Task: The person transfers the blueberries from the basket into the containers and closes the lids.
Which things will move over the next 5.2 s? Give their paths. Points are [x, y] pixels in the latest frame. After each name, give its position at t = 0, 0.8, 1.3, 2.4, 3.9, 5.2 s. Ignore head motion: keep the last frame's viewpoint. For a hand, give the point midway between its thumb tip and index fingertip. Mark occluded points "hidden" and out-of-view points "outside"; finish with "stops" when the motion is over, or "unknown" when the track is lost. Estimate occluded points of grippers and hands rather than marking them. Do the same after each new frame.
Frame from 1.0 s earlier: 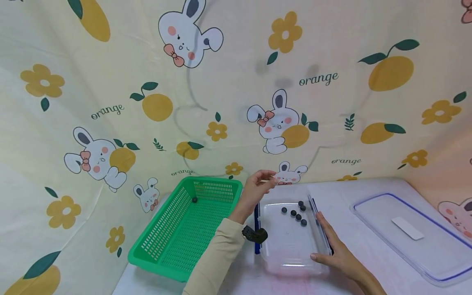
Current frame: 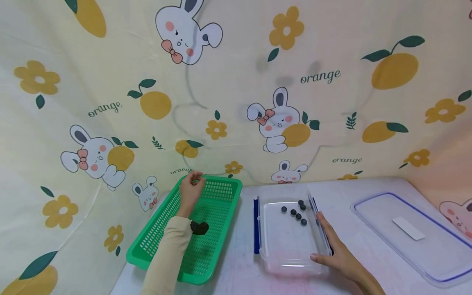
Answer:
blueberry: hidden hidden hidden hidden [205, 183] [265, 188]
left hand: [209, 176] [203, 198] [207, 201] [204, 206] [211, 182] [273, 187]

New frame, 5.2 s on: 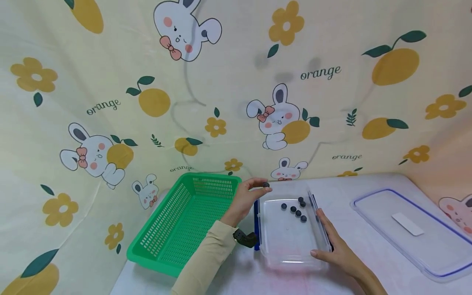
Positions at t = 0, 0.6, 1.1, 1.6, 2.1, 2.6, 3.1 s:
blueberry: [265, 185] [293, 185] [297, 188] [303, 203] [303, 206] stops
left hand: [273, 184] [299, 185] [302, 188] [306, 201] [306, 208] [305, 205] [301, 188]

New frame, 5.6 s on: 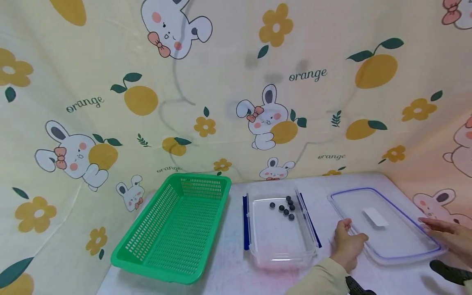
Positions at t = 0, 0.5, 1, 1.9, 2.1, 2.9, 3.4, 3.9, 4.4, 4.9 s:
clear plastic lid with blue rim: [381, 221] [372, 209] [354, 200] [300, 193] [291, 181] [286, 197] [281, 211] [280, 214] stops
left hand: [364, 229] [358, 217] [331, 207] [268, 193] [261, 187] [256, 185] [255, 198] [257, 204] [258, 204] [253, 205]

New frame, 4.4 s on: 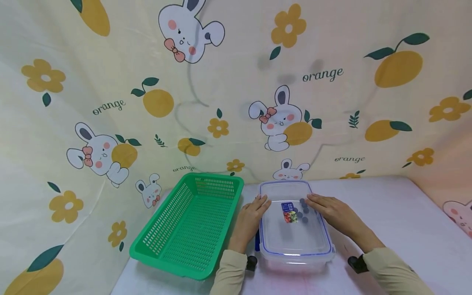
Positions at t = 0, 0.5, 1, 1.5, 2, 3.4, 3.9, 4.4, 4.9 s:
left hand: [270, 205] [265, 207] [262, 219] [267, 219] [264, 216] [268, 216] [268, 217] [269, 223] [268, 221]
right hand: [315, 204] [320, 205] [324, 216] [326, 212] [326, 210] [321, 212] [322, 213] [322, 219] [322, 218]

